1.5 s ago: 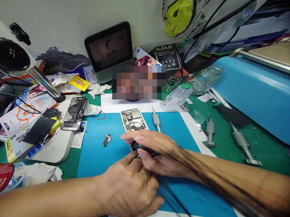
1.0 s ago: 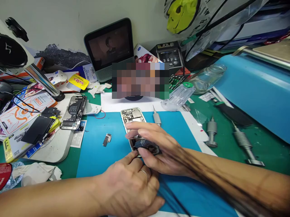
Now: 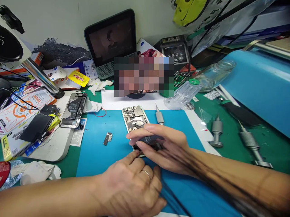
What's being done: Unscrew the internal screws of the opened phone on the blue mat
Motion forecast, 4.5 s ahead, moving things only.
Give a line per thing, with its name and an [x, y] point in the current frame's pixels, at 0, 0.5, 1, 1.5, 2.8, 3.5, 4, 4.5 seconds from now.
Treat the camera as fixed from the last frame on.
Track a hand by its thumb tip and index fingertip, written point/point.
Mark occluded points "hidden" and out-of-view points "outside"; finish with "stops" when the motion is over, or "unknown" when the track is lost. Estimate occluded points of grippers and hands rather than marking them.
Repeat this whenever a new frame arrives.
dark gray precision screwdriver: [149, 141] [153, 135] [174, 135] [178, 132] [177, 127] [178, 125] [178, 139] [167, 117]
left hand: [169, 200]/[159, 174] [169, 200]/[162, 170] [149, 155]/[143, 157] [145, 149]/[146, 150] [141, 149]/[144, 148] [142, 145]/[150, 145] unknown
right hand: [141, 145]/[147, 126] [143, 141]/[153, 119] [157, 142]/[189, 118] [163, 140]/[194, 112] [158, 135]/[190, 106] [157, 134]/[192, 105] [156, 135]/[157, 126] [164, 118]/[154, 117]

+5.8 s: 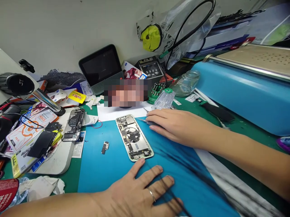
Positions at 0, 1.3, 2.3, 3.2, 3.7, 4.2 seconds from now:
dark gray precision screwdriver: [150, 123] [150, 132] stops
silver precision screwdriver: hidden hidden [182, 126] [161, 124] [173, 131] [147, 149]
right hand: [152, 126]/[146, 123] [151, 127]/[149, 124] [165, 128]/[155, 124] [150, 130]/[148, 116] [157, 135]/[166, 116] [140, 153]/[136, 146]

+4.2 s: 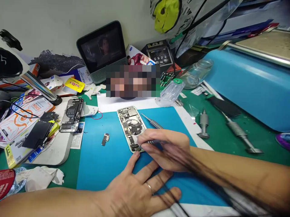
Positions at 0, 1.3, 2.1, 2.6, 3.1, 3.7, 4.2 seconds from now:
silver precision screwdriver: [153, 142] [151, 143] [149, 142] [150, 142] [147, 143] [142, 145] [144, 146]
left hand: outside/[179, 191] outside/[179, 190] [162, 205]/[179, 191] [163, 207]/[179, 190] [162, 206]/[178, 191] [162, 206]/[179, 190] outside/[178, 191]
right hand: [143, 146]/[142, 139] [143, 146]/[140, 142] [143, 147]/[146, 136] [145, 148]/[148, 136] [144, 148]/[143, 140] [141, 149]/[131, 142] [139, 151]/[134, 144]

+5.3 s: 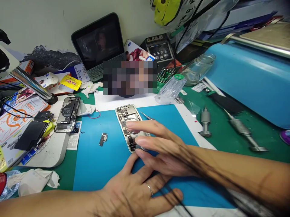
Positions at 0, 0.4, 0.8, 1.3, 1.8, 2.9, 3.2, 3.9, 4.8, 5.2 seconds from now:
silver precision screwdriver: [142, 145] [142, 148] [143, 149] [143, 144] [147, 140] [145, 134] [146, 133] stops
left hand: [163, 214]/[180, 192] [162, 212]/[180, 192] [164, 213]/[180, 192] outside/[180, 192] outside/[179, 192] outside/[178, 188] outside/[180, 189] outside/[178, 189] [168, 208]/[176, 184] outside/[174, 183]
right hand: [142, 148]/[136, 146] [144, 148]/[135, 145] [142, 148]/[134, 143] [142, 144]/[133, 136] [141, 143]/[144, 123] [139, 141]/[141, 119] [139, 140]/[140, 119] [138, 138]/[142, 116] [138, 138]/[139, 115] [139, 138]/[142, 116]

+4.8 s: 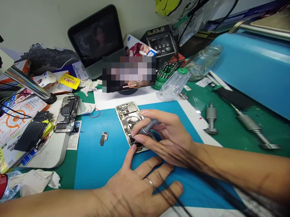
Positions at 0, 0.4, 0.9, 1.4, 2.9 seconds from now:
left hand: [172, 209]/[180, 185] outside/[178, 183] [167, 198]/[177, 182] [166, 195]/[177, 182] [164, 200]/[177, 183]

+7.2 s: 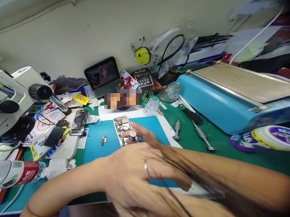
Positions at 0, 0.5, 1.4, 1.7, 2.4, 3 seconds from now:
dark gray precision screwdriver: hidden [145, 133] [145, 133] [144, 132] [141, 128] [142, 121]
silver precision screwdriver: [133, 136] [140, 127] hidden hidden [137, 120] [137, 120]
left hand: [180, 212]/[194, 196] [158, 214]/[167, 182] [156, 208]/[165, 177] [157, 208]/[165, 177] [157, 207]/[165, 177] [158, 206]/[164, 176]
right hand: [128, 141]/[127, 126] [141, 124]/[136, 124] [140, 121]/[141, 119] [138, 129]/[141, 127] [139, 130]/[143, 128] [138, 123]/[137, 118]

